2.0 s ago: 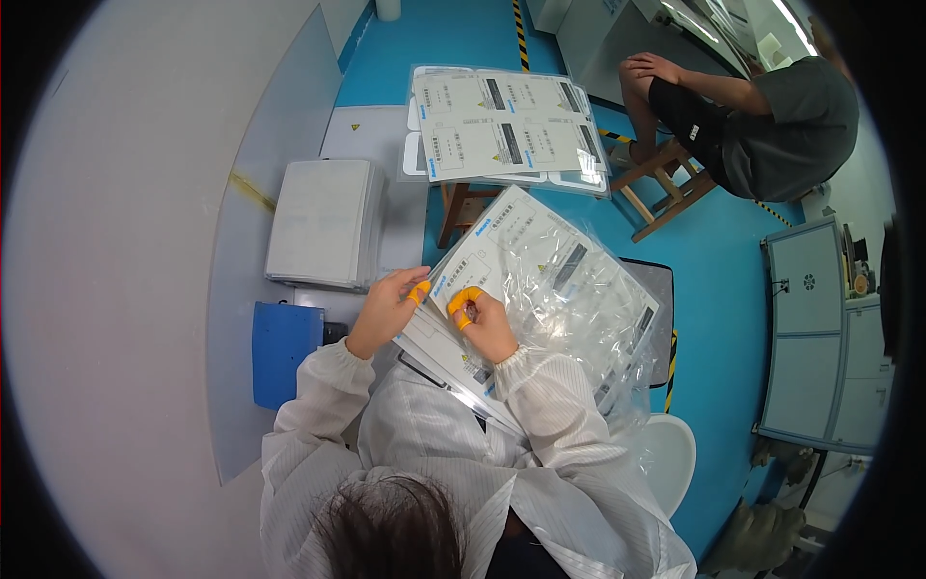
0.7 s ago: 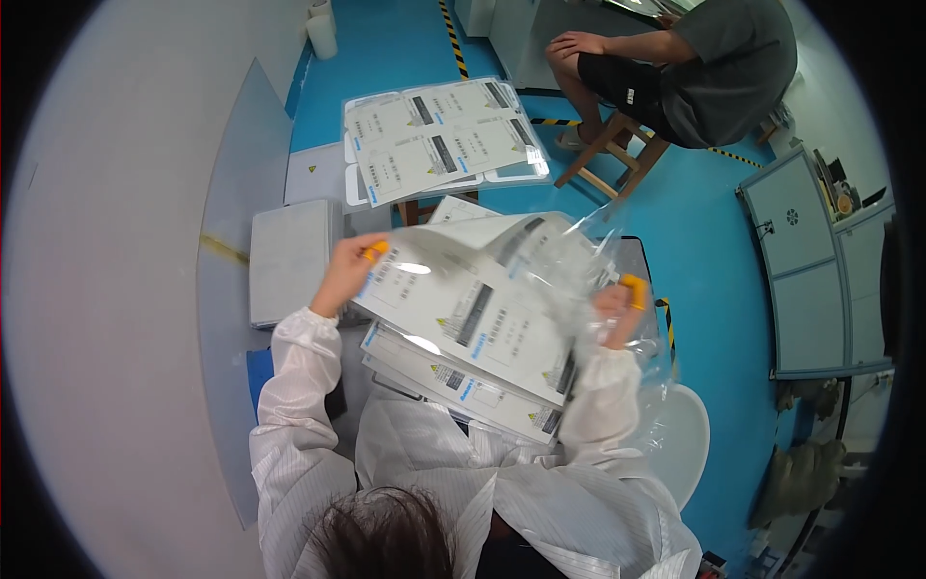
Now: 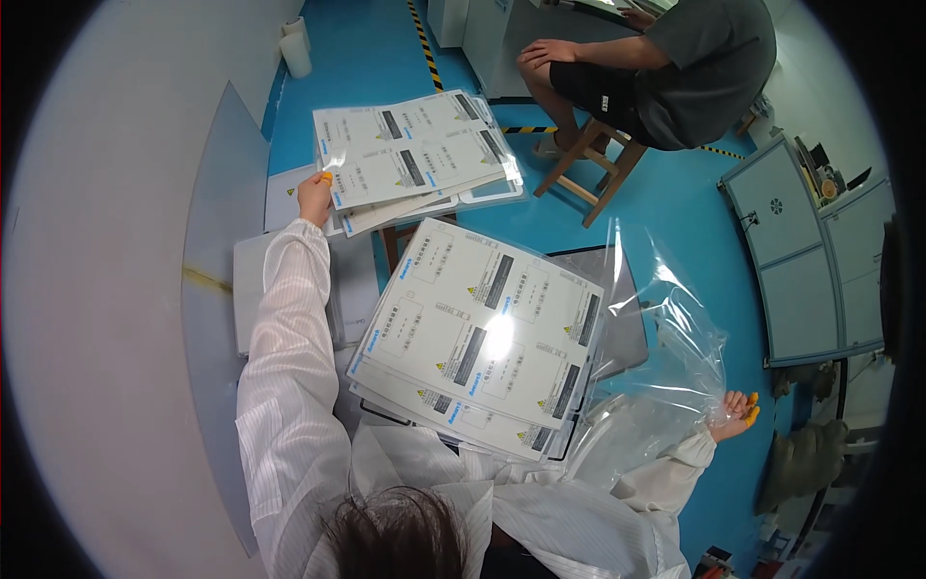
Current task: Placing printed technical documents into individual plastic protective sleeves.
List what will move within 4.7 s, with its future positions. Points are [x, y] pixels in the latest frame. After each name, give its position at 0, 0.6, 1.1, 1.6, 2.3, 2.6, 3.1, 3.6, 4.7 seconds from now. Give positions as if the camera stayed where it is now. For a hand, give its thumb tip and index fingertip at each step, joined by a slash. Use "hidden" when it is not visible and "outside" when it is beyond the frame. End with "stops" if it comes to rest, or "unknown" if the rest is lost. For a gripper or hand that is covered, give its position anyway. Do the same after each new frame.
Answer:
printed label sheet: [485, 318] [485, 318] [463, 320] [469, 318] [468, 315] [472, 317] [477, 316] [448, 225] [415, 169]
bunch of clear plastic film: [658, 355] [587, 333] [534, 327] [526, 326] [528, 328] [529, 322] [591, 327] [639, 422] [621, 434]
left hand: [329, 175]/[330, 170] [365, 298]/[369, 288] [363, 343]/[368, 330] [369, 350]/[377, 328] [355, 346]/[361, 320] [365, 310]/[376, 285] [379, 314]/[389, 289] [338, 245]/[339, 221] [362, 315]/[368, 302]
right hand: [757, 406]/[753, 394] [635, 349]/[610, 320] [418, 345]/[417, 339] [407, 345]/[412, 335] [443, 309]/[440, 309] [459, 311]/[455, 307] [629, 316]/[617, 328] [642, 429]/[651, 424] [643, 413]/[657, 412]

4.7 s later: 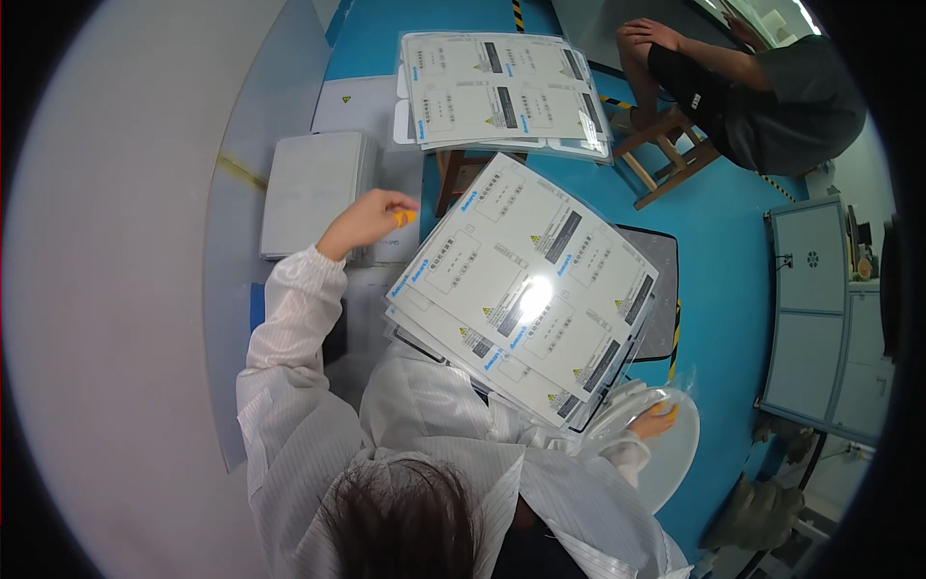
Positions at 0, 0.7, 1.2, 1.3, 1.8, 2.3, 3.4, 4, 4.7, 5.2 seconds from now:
printed label sheet: [527, 269] [526, 267] [531, 256] [530, 260] [531, 258] [528, 256] [528, 248] [501, 116] [485, 88] [485, 88]
printed label sheet: hidden hidden hidden hidden hidden hidden hidden [512, 305] [512, 305] [503, 288]
bunch of clear plastic film: [634, 417] [660, 431] [660, 431] [660, 431] [660, 431] [660, 431] [660, 431] hidden hidden hidden
bunch of clear plastic film: hidden hidden hidden hidden hidden hidden [552, 251] [670, 361] [578, 361] [578, 308]
left hand: [406, 217]/[414, 206] [414, 269]/[412, 256] [422, 280]/[428, 268] [418, 279]/[426, 266] [409, 281]/[423, 263] [415, 276]/[425, 267] [422, 241]/[434, 226] [384, 140]/[389, 126] [402, 179]/[405, 168] [380, 287]/[389, 273]
right hand: [660, 401]/[673, 403] [716, 356]/[717, 347] [439, 298]/[447, 285] [468, 269]/[473, 264] [461, 270]/[471, 263] [441, 296]/[448, 286] [610, 261]/[605, 251] [735, 423]/[729, 427] [610, 316]/[590, 303] [449, 275]/[449, 275]

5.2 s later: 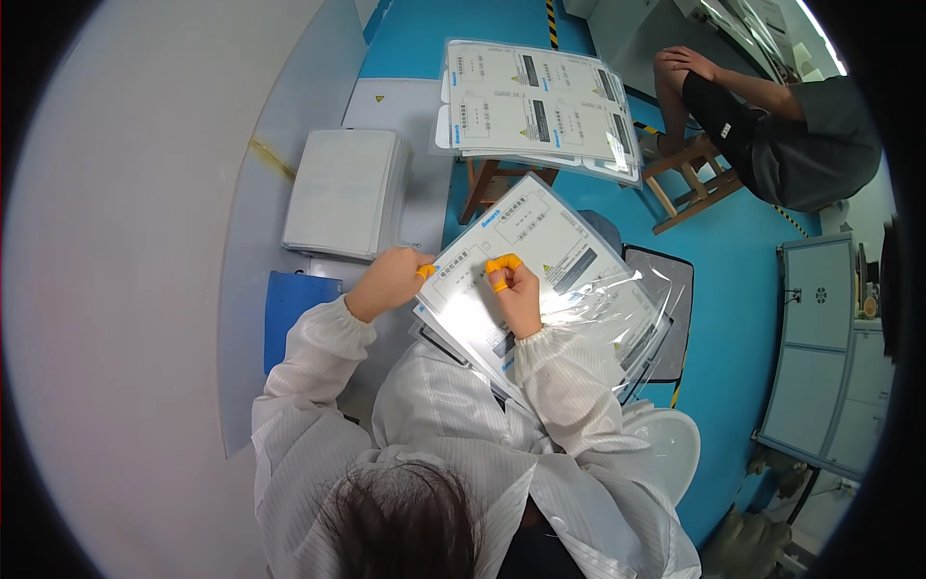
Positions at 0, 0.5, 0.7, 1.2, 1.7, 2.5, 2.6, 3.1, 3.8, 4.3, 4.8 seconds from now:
printed label sheet: [538, 289] [545, 278] [546, 277] [541, 281] [532, 277] [542, 94] stops
printed label sheet: hidden hidden hidden hidden hidden [538, 293] [538, 293] [542, 280] [543, 275] stops
bunch of clear plastic film: [608, 316] [597, 312] [592, 315] [598, 313] [635, 324] [700, 388] [685, 391] [618, 308] [598, 307] [595, 300] [577, 302]
left hand: [422, 272]/[432, 260] [430, 273]/[445, 258] [433, 269]/[445, 252] [432, 266]/[446, 254] [437, 200]/[451, 188] [451, 91]/[451, 86] [435, 98]/[432, 90] [437, 261]/[438, 246] [413, 301]/[454, 248] [442, 260]/[460, 247] [440, 265]/[458, 249]
right hand: [490, 269]/[489, 270] [463, 286]/[476, 279] [455, 295]/[461, 288] [601, 262]/[592, 259] [690, 299]/[677, 318] [782, 458]/[784, 441] [786, 433]/[785, 411] [501, 283]/[500, 274] [499, 281]/[495, 271] [469, 295]/[478, 278] [450, 305]/[462, 287]

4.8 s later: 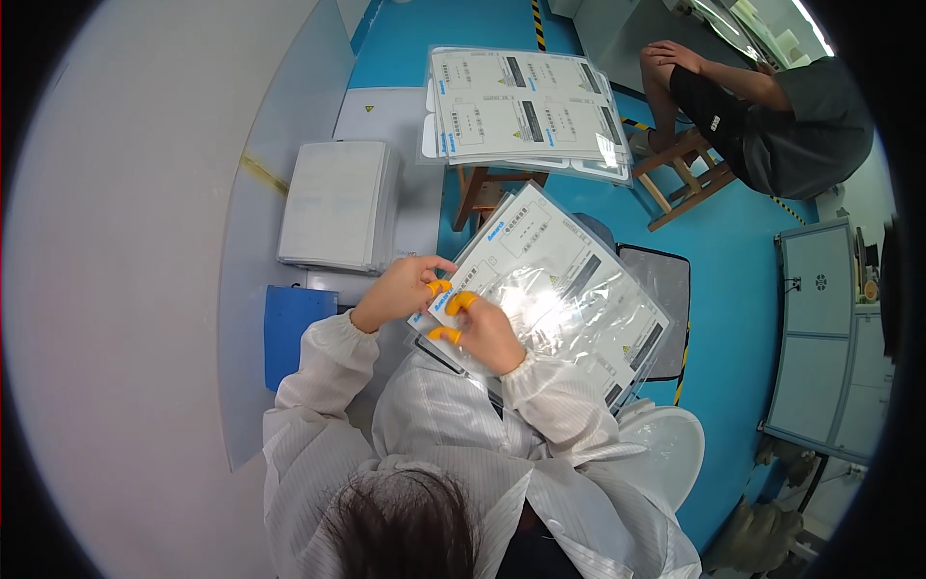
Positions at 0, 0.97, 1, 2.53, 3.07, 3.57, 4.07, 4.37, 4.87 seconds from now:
printed label sheet: [544, 292] [546, 290] [547, 290] [526, 109] stops
printed label sheet: hidden hidden hidden [544, 319] [544, 319] [533, 299] [541, 300] [545, 301] [552, 304]
bunch of clear plastic film: [572, 318] [588, 318] [593, 318] [676, 388] [683, 404] [581, 328] [587, 324] [561, 317] [573, 320]
left hand: [436, 290]/[453, 272] [437, 296]/[453, 275] [437, 297]/[453, 274] [419, 139]/[419, 125] [420, 136]/[420, 126] [422, 298]/[428, 284] [427, 303]/[442, 285] stops
right hand: [448, 327]/[459, 309] [458, 325]/[462, 318] [462, 322]/[465, 315] [738, 442]/[736, 438] [715, 438]/[712, 398] [468, 302]/[470, 292] [464, 296]/[481, 290] [442, 318]/[453, 305] [457, 313]/[463, 306]

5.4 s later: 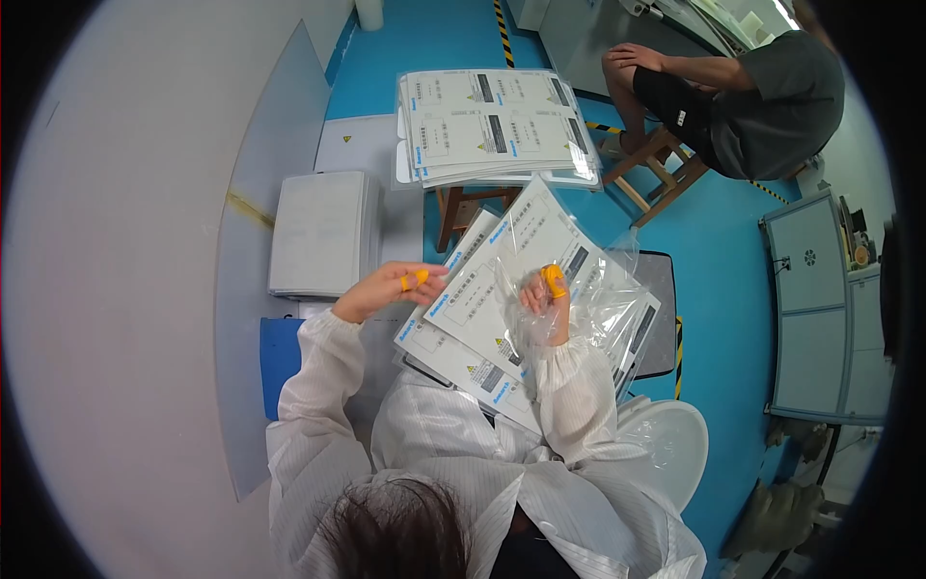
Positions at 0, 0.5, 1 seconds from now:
printed label sheet: [535, 287] [515, 253] [497, 135]
bunch of clear plastic film: [582, 307] [638, 324] [663, 384]
left hand: [431, 286]/[448, 276] [404, 214]/[415, 202] [402, 154]/[405, 143]
right hand: [559, 275]/[547, 277] [713, 326]/[706, 338] [731, 432]/[730, 425]

